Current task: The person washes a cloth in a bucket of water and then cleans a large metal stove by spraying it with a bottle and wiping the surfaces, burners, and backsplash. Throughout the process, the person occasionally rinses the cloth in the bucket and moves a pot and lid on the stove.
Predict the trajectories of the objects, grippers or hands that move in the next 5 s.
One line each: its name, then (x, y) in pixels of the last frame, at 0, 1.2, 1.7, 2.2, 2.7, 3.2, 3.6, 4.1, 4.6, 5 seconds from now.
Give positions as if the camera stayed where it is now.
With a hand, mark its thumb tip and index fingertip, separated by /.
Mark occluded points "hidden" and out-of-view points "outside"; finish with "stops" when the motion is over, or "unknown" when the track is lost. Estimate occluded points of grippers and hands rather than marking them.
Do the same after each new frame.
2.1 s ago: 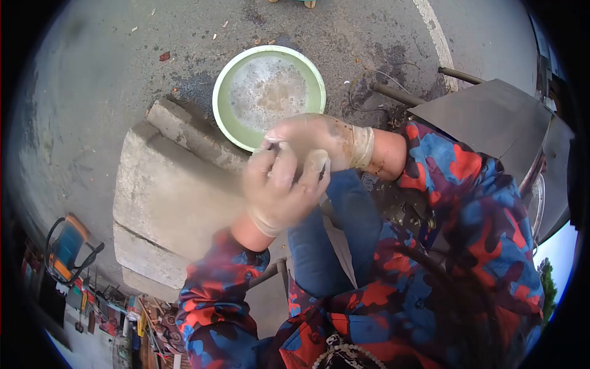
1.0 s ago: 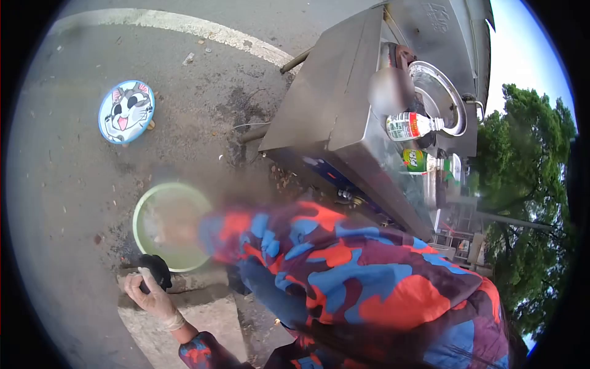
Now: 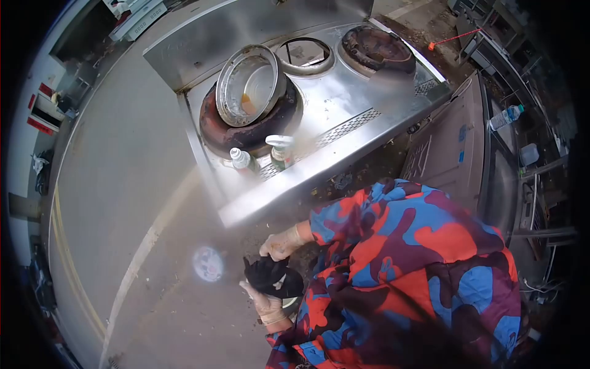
black cleaning cloth: (272, 277) (332, 104) (332, 110) (327, 101) (321, 88) (285, 76) (289, 82) (270, 71) (260, 62) (260, 62)
left hand: (259, 275)/(261, 264) (328, 141)/(330, 143) (327, 139)/(329, 140) (329, 139)/(330, 139) (324, 122)/(322, 121) (319, 110)/(317, 110) stops
right hand: (276, 258)/(270, 258) (327, 113)/(318, 106) (322, 115)/(313, 108) (320, 107)/(312, 102) (312, 89)/(305, 82) (284, 75)/(282, 65) (288, 81)/(284, 73) (272, 70)/(272, 72) (261, 59)/(263, 59) (267, 55)/(267, 66)

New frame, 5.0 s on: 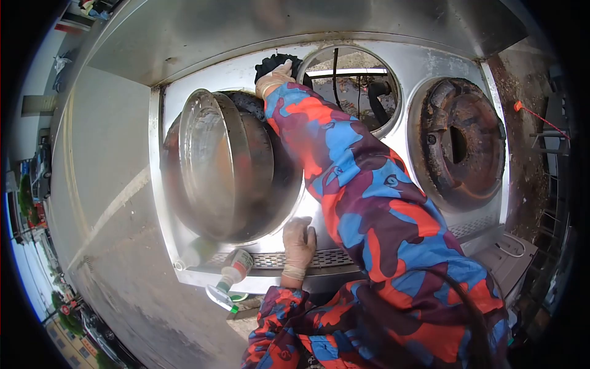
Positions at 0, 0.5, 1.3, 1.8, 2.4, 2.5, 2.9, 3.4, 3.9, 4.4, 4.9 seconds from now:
black cleaning cloth: (277, 67) (274, 80) (268, 80) (290, 57) (323, 21) (383, 18) outside outside outside (457, 5) (502, 23)
right hand: (290, 61)/(288, 74) (267, 93)/(268, 79) (266, 92)/(267, 86) (292, 57)/(294, 52) (339, 21)/(334, 12) (373, 24)/(378, 14) outside (390, 8)/outside outside (441, 10)/(451, 5) (491, 9)/(507, 19)

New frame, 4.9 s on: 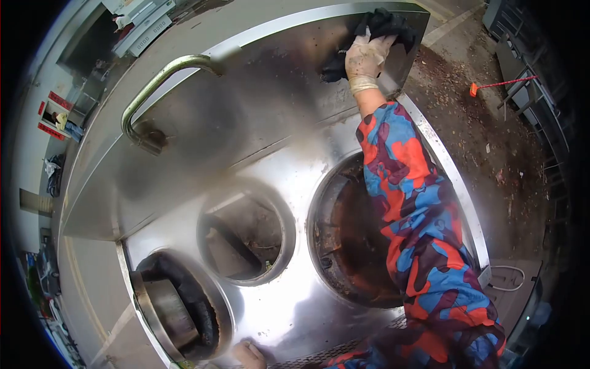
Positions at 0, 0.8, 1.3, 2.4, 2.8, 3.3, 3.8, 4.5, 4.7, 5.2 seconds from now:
black cleaning cloth: (373, 37) (252, 45) (401, 57) (343, 110) (311, 110) (390, 96) (268, 166) (311, 152) (282, 182) (246, 170)
right hand: (347, 30)/(379, 22) (241, 76)/(262, 43) (414, 46)/(419, 59) (351, 96)/(352, 112) (338, 86)/(326, 87) (377, 98)/(385, 100) (275, 183)/(277, 168) (306, 151)/(318, 144) (299, 193)/(294, 184) (262, 173)/(250, 170)

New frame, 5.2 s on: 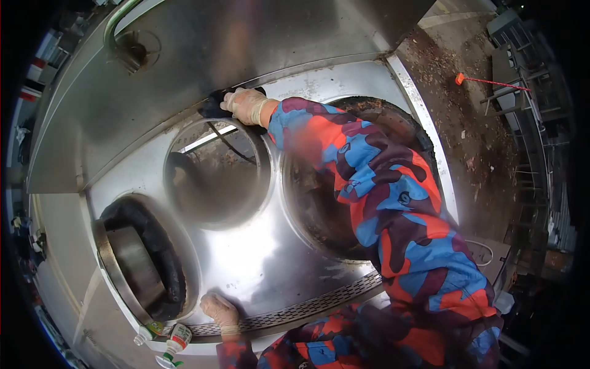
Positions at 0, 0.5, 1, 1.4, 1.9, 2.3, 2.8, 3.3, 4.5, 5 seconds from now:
black cleaning cloth: (224, 102) (375, 74) (394, 76) (394, 50) (398, 32) (402, 84) (440, 206) (439, 166) (420, 242) (281, 317)
left hand: (219, 295)/(216, 295) (217, 296)/(215, 295) (219, 295)/(221, 298) (222, 292)/(219, 295) (220, 292)/(216, 292) (213, 292)/(212, 295) (215, 291)/(212, 293) (219, 292)/(214, 293) (229, 332)/(225, 328) (227, 334)/(223, 329)
right hand: (241, 107)/(228, 103) (385, 73)/(383, 71) (403, 70)/(402, 67) (405, 47)/(403, 41) (406, 47)/(416, 42) (415, 93)/(412, 79) (446, 215)/(449, 202) (444, 173)/(442, 161) (408, 248)/(412, 238) (294, 312)/(280, 306)

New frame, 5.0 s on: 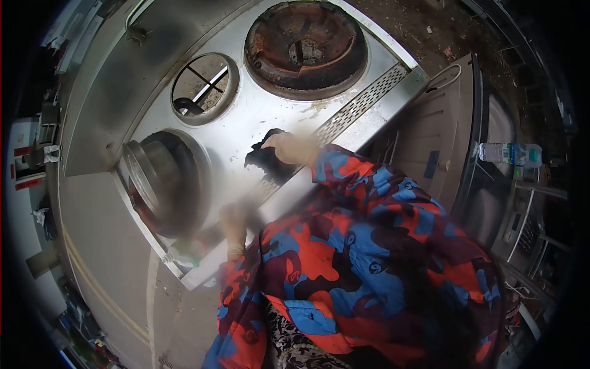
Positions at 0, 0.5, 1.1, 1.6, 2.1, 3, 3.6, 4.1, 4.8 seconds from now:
black cleaning cloth: (271, 157) (245, 158) (228, 146) (237, 204) (241, 219) (299, 177) (289, 197) (411, 81) (375, 96)
left hand: (237, 207)/(233, 205) (238, 240)/(236, 238) (254, 280)/(251, 278) (267, 279)/(263, 277) (256, 292)/(256, 289) (239, 287)/(237, 284) (250, 276)/(245, 269) (263, 252)/(260, 248) (274, 228)/(266, 221)
right hand: (279, 146)/(267, 146) (259, 172)/(249, 158) (237, 161)/(227, 149) (238, 198)/(234, 201) (260, 221)/(248, 235) (315, 188)/(292, 186) (293, 213)/(277, 209) (410, 96)/(408, 83) (380, 109)/(376, 91)

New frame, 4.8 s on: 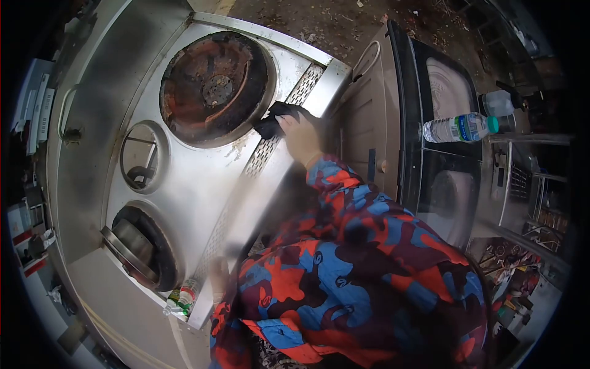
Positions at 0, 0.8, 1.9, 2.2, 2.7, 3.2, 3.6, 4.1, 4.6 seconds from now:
black cleaning cloth: (281, 121) (358, 59) (350, 57) (335, 81) (228, 238) (214, 266) (215, 263) (211, 273) (193, 310)
left hand: (231, 265)/(225, 260) (228, 287)/(228, 286) (234, 295)/(232, 293) (235, 292)/(232, 289) (238, 312)/(237, 310) (208, 326)/(202, 325) (200, 304)/(195, 317) (197, 323)/(195, 319) (183, 324)/(182, 320)
right hand: (290, 131)/(280, 115) (357, 51)/(362, 52) (350, 51)/(357, 54) (316, 92)/(324, 88) (237, 256)/(230, 245) (229, 279)/(216, 267) (228, 278)/(217, 266) (228, 289)/(216, 280) (204, 321)/(198, 317)

